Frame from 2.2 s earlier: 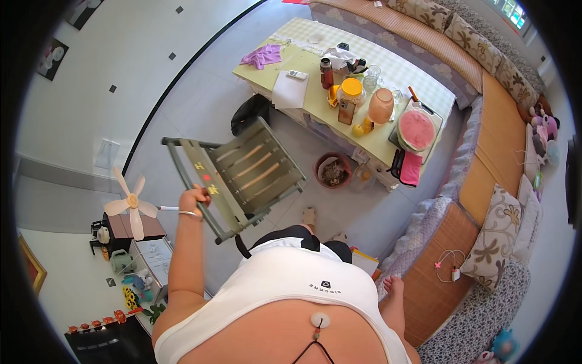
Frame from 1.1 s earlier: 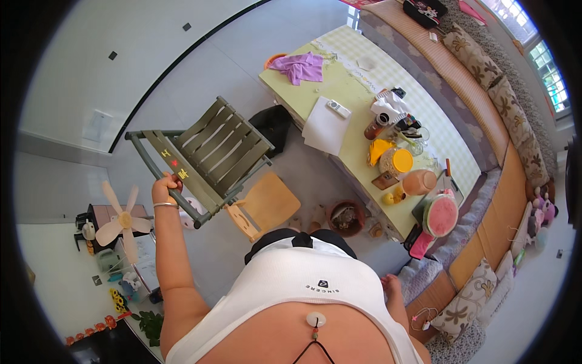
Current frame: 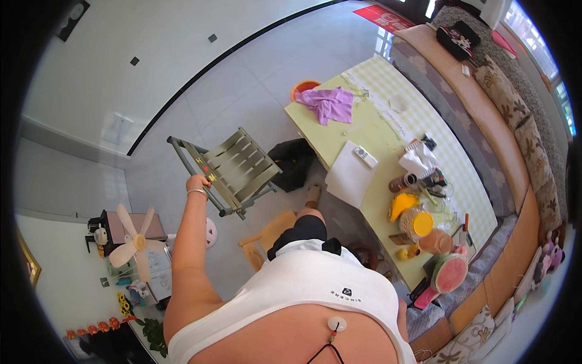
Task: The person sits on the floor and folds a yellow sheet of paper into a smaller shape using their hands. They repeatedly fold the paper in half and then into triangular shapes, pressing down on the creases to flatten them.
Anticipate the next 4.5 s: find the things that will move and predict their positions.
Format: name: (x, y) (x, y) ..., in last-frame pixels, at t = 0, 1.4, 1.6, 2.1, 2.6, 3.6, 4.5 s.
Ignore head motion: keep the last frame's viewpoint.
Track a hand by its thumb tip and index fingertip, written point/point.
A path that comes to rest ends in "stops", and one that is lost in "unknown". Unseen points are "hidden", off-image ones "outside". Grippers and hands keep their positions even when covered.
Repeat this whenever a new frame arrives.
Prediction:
green folding chair: (227, 171) (219, 171) (229, 170) (241, 182) (239, 181) (239, 178) (254, 171)
left hand: (204, 180)/(202, 179) (206, 185)/(203, 183) (215, 182)/(213, 179) (221, 197)/(220, 196) (220, 206)/(203, 205) (224, 199)/(224, 210) (233, 193)/(228, 200)
right hand: (396, 296)/(394, 295) (394, 224)/(395, 224) (393, 223)/(394, 223) (397, 210)/(397, 211) (391, 211)/(391, 211) (377, 207)/(378, 209) (380, 218)/(380, 219)

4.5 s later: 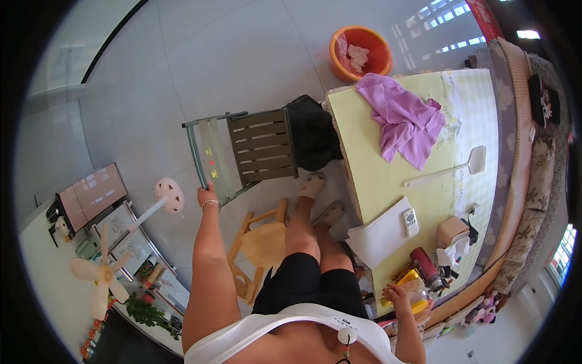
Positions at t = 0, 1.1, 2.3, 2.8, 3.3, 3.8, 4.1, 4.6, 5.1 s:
green folding chair: (246, 153) (236, 173) stops
left hand: (212, 181)/(204, 189) (266, 298)/(261, 296) (303, 216)/(319, 207) (303, 182)/(301, 170) (275, 221)/(279, 201) (241, 221)/(236, 200) (242, 176)/(234, 156) (268, 175)/(260, 159) (272, 174)/(264, 156)
right hand: (389, 291)/(387, 285) (372, 256)/(387, 247) (381, 256)/(394, 248) (386, 246)/(397, 240) (388, 246)/(397, 241) (389, 246)/(398, 240) (389, 245)/(397, 239) (390, 249)/(397, 245) (388, 251)/(396, 246)

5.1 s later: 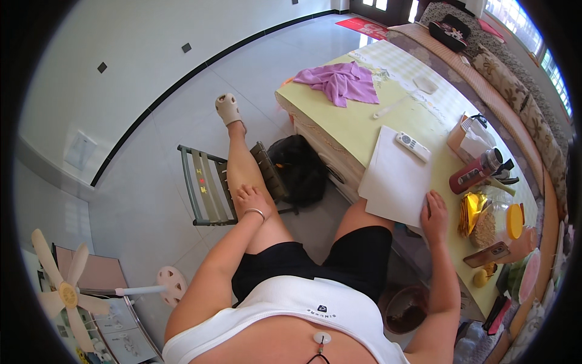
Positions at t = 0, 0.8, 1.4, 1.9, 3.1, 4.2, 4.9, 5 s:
stack of white paper sheets: (397, 177) (397, 177) (397, 177) (395, 172) (393, 175) (392, 191) stops
left hand: (264, 203)/(252, 186) (263, 202)/(254, 185) (376, 225)/(387, 189) (355, 193)/(370, 168) (362, 181)/(371, 168) (372, 176)/(373, 169) (373, 162)/(363, 164) (374, 162)/(364, 164)
right hand: (428, 207)/(429, 195) (427, 205)/(428, 195) (410, 233)/(416, 207) (413, 212)/(411, 192) (428, 172)/(426, 157) (415, 211)/(417, 188) (418, 186)/(421, 193) (418, 186)/(422, 195)

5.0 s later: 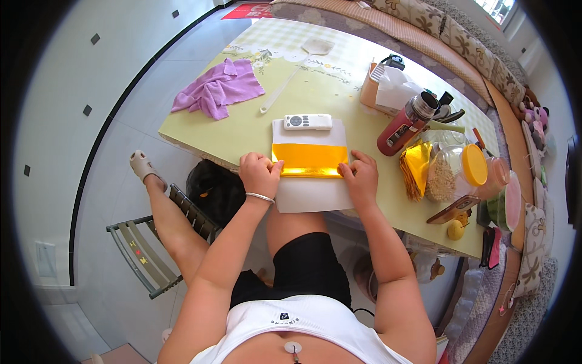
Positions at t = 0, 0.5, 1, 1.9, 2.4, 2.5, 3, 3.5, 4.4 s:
left hand: (280, 164)/(269, 171) (276, 167)/(270, 168) (273, 167)/(268, 167) (269, 156)/(271, 160) (275, 158)/(269, 164) (274, 157)/(269, 165) (276, 156)/(268, 165) (299, 171)/(293, 143) (298, 203)/(283, 167)
right hand: (341, 166)/(350, 173) (345, 166)/(348, 166) (343, 167)/(347, 167) (374, 158)/(355, 159) (342, 169)/(347, 170) (341, 167)/(347, 171) (343, 166)/(350, 173) (342, 167)/(350, 174) (319, 196)/(330, 163)

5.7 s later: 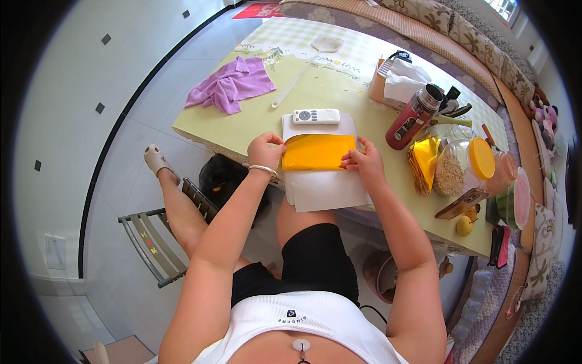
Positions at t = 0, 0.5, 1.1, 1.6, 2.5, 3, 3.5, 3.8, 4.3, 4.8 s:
gold foil sheet with white back: (318, 152) (320, 155) (323, 165) (324, 165) (323, 166) (333, 163) (345, 125) (321, 174) (324, 179) (324, 169)
left hand: (281, 147)/(278, 143) (288, 145)/(288, 147) (294, 166)/(282, 169) (294, 168)/(290, 162) (308, 178)/(304, 167) (323, 168)/(320, 170) (306, 128)/(315, 125) (301, 154)/(313, 159) (313, 214)/(316, 198) (299, 189)/(301, 183)
right hand: (350, 150)/(358, 137) (353, 144)/(353, 148) (356, 162)/(360, 168) (356, 164)/(361, 164) (354, 172)/(347, 159) (349, 168)/(348, 164) (347, 152)/(372, 119) (357, 174)/(349, 161) (353, 194)/(352, 188) (348, 191)/(348, 185)

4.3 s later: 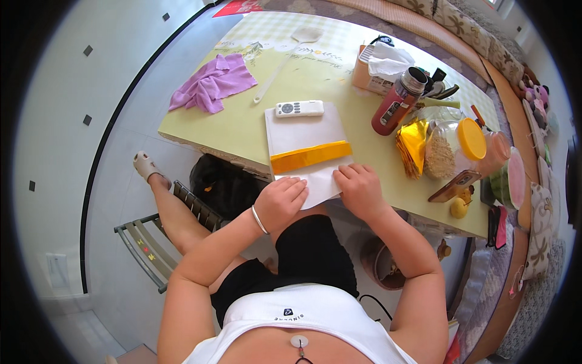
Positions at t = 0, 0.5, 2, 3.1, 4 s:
gold foil sheet with white back: (311, 170) (311, 161) (308, 146) (306, 148) (296, 141)
left hand: (303, 207)/(304, 191) (287, 182)/(288, 176) (305, 166)/(303, 138) (303, 186)/(294, 149) (305, 167)/(303, 163)
right hand: (342, 183)/(340, 177) (336, 181)/(336, 175) (328, 140)/(336, 142) (327, 174)/(332, 144) (325, 160)/(329, 160)

